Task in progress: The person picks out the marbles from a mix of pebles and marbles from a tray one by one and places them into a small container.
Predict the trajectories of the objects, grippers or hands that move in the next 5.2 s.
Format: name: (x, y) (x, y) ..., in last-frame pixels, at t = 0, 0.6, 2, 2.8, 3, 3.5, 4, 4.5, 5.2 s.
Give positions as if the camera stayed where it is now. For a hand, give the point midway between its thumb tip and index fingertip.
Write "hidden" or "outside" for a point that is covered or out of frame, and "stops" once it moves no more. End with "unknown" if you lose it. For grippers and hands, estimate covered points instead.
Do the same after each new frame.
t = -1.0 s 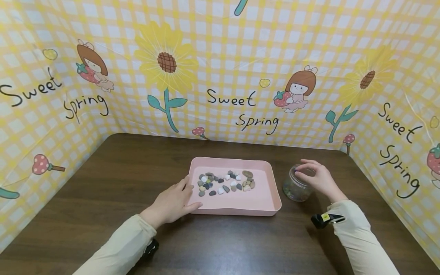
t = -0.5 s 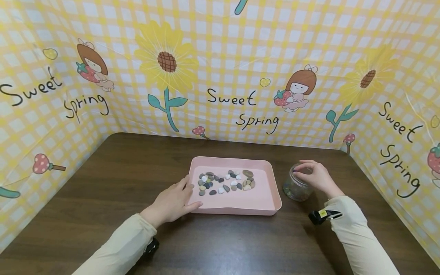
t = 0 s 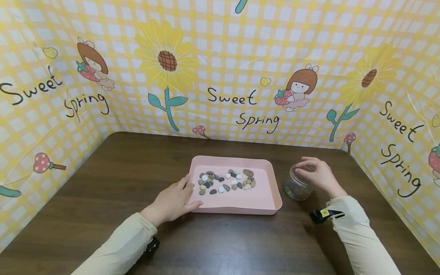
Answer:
blue glass marble: (211, 183) (211, 183) (211, 183) (211, 183) (211, 183) (211, 183) (216, 177) (226, 170) (236, 168)
right hand: (288, 168) (263, 159) (212, 170) (206, 181) (205, 183) (205, 183) (211, 175) (219, 170) (230, 168)

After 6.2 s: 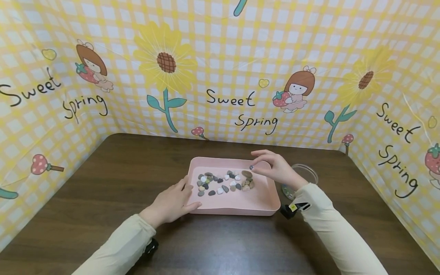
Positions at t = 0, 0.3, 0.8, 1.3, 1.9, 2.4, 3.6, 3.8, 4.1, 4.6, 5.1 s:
blue glass marble: (251, 167) (256, 167) (272, 165) (288, 164) (303, 167) hidden hidden hidden hidden hidden hidden
right hand: (244, 168) (249, 168) (265, 166) (281, 165) (293, 168) (299, 171) (266, 158) (249, 159) (231, 161) (214, 163) (204, 171)

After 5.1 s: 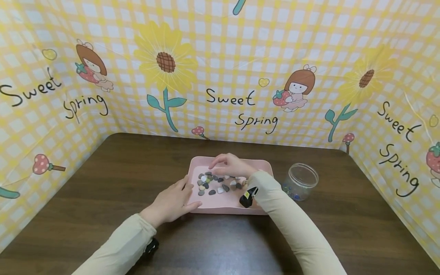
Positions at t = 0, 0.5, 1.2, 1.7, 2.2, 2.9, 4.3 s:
yellow-green glass marble: (208, 181) (207, 180) (208, 180) (211, 174) (221, 167) (236, 162) (282, 160)
right hand: (204, 171) (201, 180) (202, 182) (206, 175) (214, 168) (230, 164) (273, 162)

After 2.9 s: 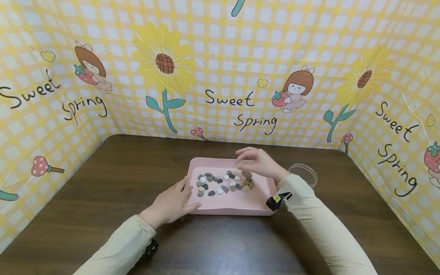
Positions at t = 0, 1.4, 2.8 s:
yellow-green glass marble: (236, 163) (281, 161) hidden
right hand: (229, 165) (273, 162) (297, 173)

